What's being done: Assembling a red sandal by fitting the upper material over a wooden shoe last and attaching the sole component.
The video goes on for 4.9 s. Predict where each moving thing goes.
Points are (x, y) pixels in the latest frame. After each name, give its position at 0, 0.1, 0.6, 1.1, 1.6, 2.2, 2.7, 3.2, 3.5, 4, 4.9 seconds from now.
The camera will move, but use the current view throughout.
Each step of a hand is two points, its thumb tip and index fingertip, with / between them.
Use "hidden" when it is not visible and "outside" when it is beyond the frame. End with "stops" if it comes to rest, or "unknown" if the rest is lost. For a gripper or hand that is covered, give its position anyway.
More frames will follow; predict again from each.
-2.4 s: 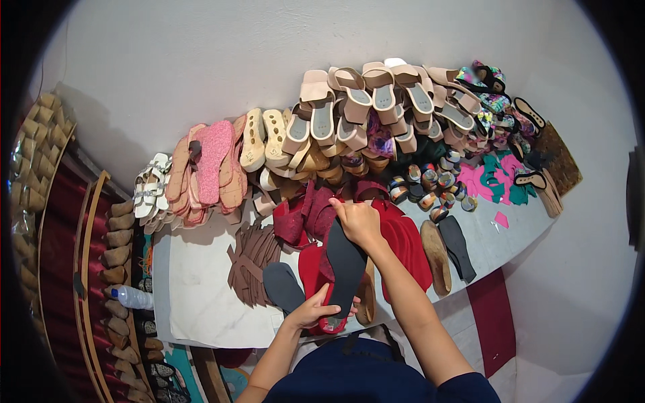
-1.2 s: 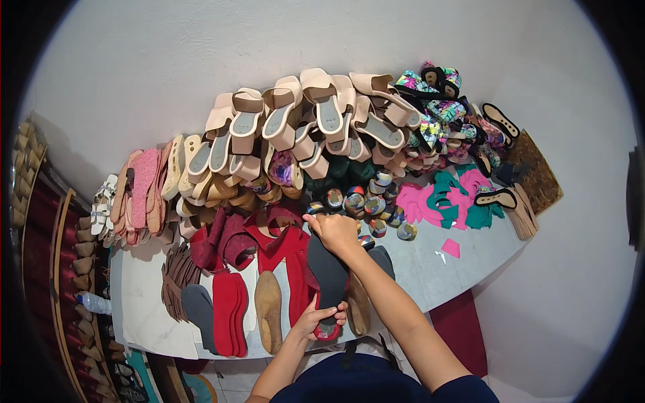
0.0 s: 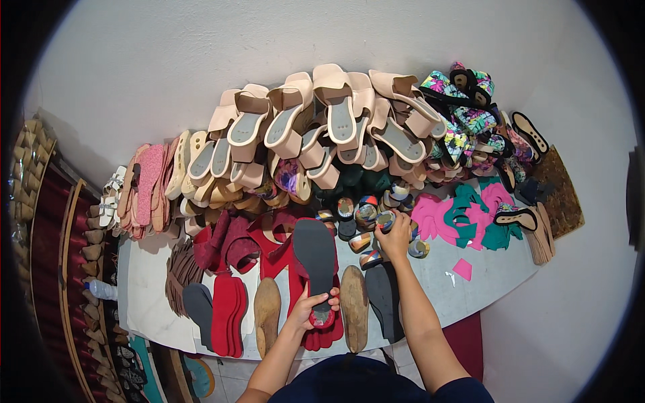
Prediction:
red sandal with dark gray sole: (316, 270) (316, 270) (313, 270) (300, 269) (287, 264) (278, 264) (274, 261) (272, 261) (277, 260) stops
multicolored block heel: (386, 220) (385, 222) (361, 253) (343, 286) (311, 311) (310, 308) (305, 306) (298, 312) stops
left hand: (327, 297)/(324, 277) (327, 297)/(323, 277) (326, 297)/(324, 277) (301, 283)/(316, 277) (283, 276)/(298, 267) (272, 275)/(293, 274) (272, 271)/(289, 270) (275, 272)/(292, 271) (279, 273)/(294, 270) (276, 269)/(292, 267) (277, 271)/(288, 267)
right hand: (380, 227)/(396, 210) (377, 231)/(396, 211) (376, 260)/(368, 233) (356, 301)/(353, 248) (313, 328)/(305, 289) (321, 324)/(310, 286) (306, 323)/(307, 286) (297, 326)/(290, 295) (296, 329)/(294, 289) stops

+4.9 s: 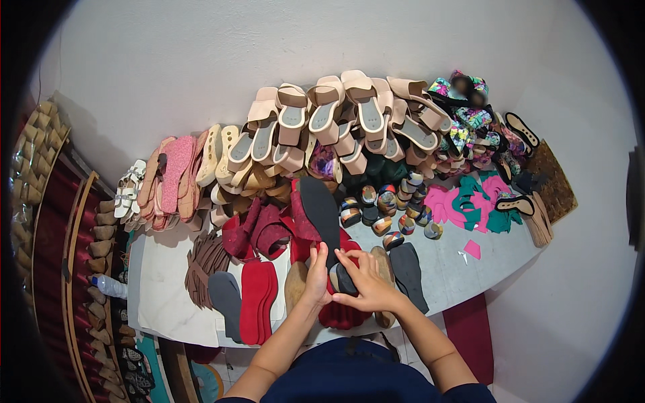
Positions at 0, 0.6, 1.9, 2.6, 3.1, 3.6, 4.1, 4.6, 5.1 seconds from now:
red sandal with dark gray sole: (321, 230) (325, 231) (327, 233) (329, 233) (338, 231) (360, 234) (441, 261) (439, 274) (440, 271)
left hand: (319, 243)/(327, 241) (326, 254)/(340, 245) (325, 244)/(330, 242) (329, 241)/(329, 239) (329, 245)/(338, 239) (354, 250)/(363, 247) (440, 272)/(436, 268) (439, 284)/(434, 283) (438, 280)/(435, 280)
right hand: (337, 295)/(339, 253) (351, 272)/(354, 236) (356, 272)/(349, 263) (339, 292)/(345, 258) (339, 288)/(352, 257) (374, 285)/(373, 263) (448, 291)/(441, 280) (449, 298)/(443, 291) (446, 313)/(448, 293)

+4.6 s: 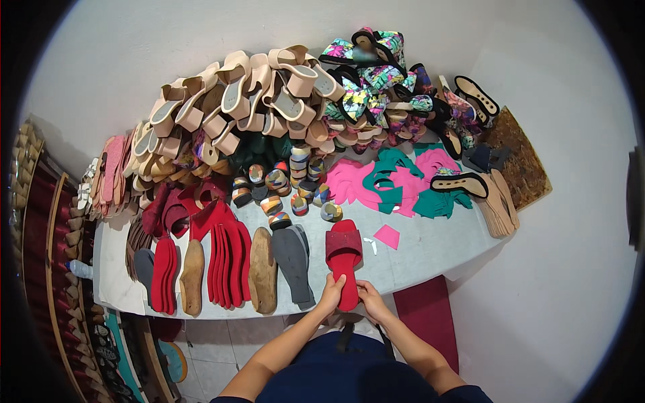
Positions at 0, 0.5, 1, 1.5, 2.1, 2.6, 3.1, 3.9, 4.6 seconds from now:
left hand: (342, 274)/(341, 271) (340, 269)/(341, 268) (338, 269)/(338, 269) (331, 275)/(333, 275) (338, 292)/(334, 286) (332, 281)/(326, 275) (331, 270)/(324, 262) (328, 240)/(329, 247) (318, 242)/(320, 244)
right hand: (357, 291)/(353, 282) (351, 308)/(353, 286) (348, 305)/(355, 283) (350, 288)/(350, 282) (350, 290)/(352, 285) (356, 244)/(368, 234) (351, 238)/(359, 227) (352, 238)/(350, 236) (355, 241)/(356, 238)

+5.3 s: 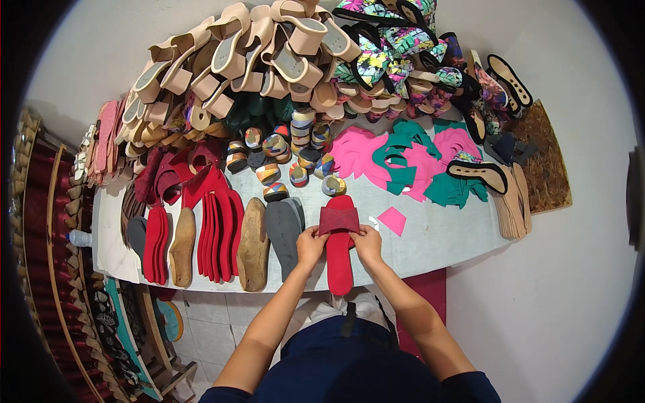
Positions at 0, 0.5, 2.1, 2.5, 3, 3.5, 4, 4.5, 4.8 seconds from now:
left hand: (326, 233)/(321, 227) (327, 235)/(319, 229) (317, 230)/(313, 218) (318, 214)/(320, 206) (324, 211)/(322, 207) (323, 218)/(323, 223) (321, 221)/(319, 220) (324, 270)/(324, 269) (331, 272)/(330, 273)
right hand: (349, 232)/(354, 227) (348, 234)/(354, 229) (360, 222)/(359, 218) (353, 212)/(356, 204) (352, 213)/(354, 203) (350, 216)/(352, 215) (348, 221)/(351, 217) (354, 251)/(352, 252) (343, 261)/(342, 264)

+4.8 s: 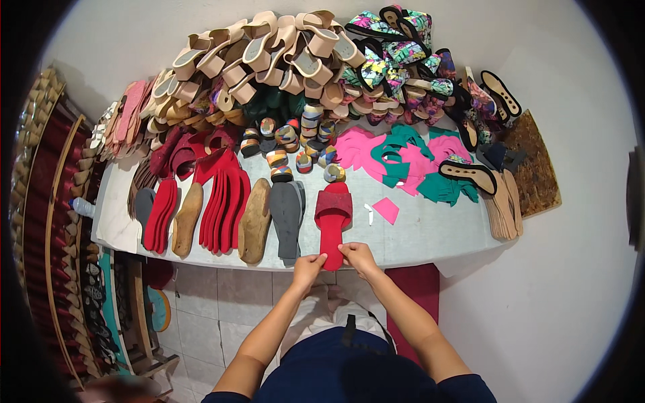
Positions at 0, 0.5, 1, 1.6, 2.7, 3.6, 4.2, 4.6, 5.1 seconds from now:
red sandal with dark gray sole: (333, 225) (332, 224) (335, 223) (331, 224) (336, 222) (270, 227) (141, 315) (107, 354) (82, 364)
left hand: (326, 255)/(326, 258) (326, 259)/(324, 258) (331, 254)/(317, 258) (341, 262)/(323, 256) (340, 262)/(326, 248) (281, 267)/(280, 255) (159, 338)/(161, 328) (117, 364)/(123, 360) (86, 370)/(90, 367)
right hand: (339, 245)/(337, 249) (336, 257)/(338, 253) (358, 205)/(362, 201) (340, 205)/(346, 208) (345, 203)/(343, 201) (274, 194)/(278, 195) (122, 288)/(127, 288) (88, 335)/(94, 337) (69, 349)/(72, 349)

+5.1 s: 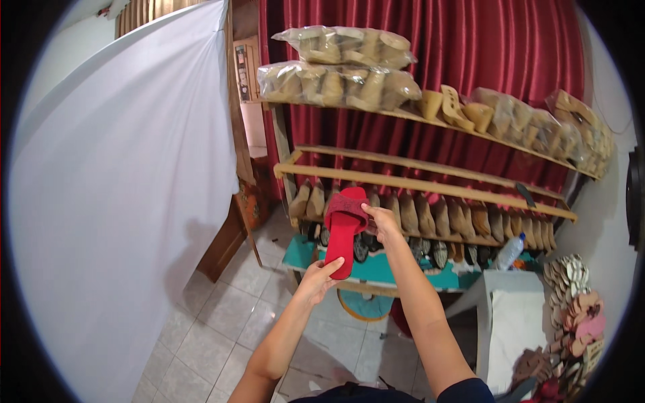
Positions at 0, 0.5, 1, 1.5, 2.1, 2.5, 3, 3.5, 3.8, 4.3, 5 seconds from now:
red sandal with dark gray sole: (344, 231) (330, 158) (330, 159) (331, 162) (331, 160) (330, 159) (330, 157) (328, 149) (327, 153) (329, 158) (327, 148)
multicolored block heel: hidden (323, 185) (325, 181) (330, 184) (328, 180) (326, 181) (325, 179) (324, 176) (323, 175) (325, 180) (323, 168)
left hand: (343, 258)/(343, 258) (320, 165)/(318, 170) (322, 159)/(313, 163) (327, 165)/(316, 169) (338, 174)/(314, 157) (334, 175)/(316, 159) (329, 170)/(327, 161) (328, 168)/(319, 153) (313, 152)/(309, 152) (315, 145)/(318, 155) (316, 170)/(313, 162)
right hand: (365, 204)/(363, 208) (346, 142)/(349, 146) (345, 145)/(349, 147) (342, 149)/(347, 148) (347, 146)/(349, 154) (344, 148)/(345, 154) (343, 147)/(345, 153) (358, 152)/(357, 154) (347, 148)/(348, 152) (342, 146)/(345, 153) (346, 164)/(350, 156)

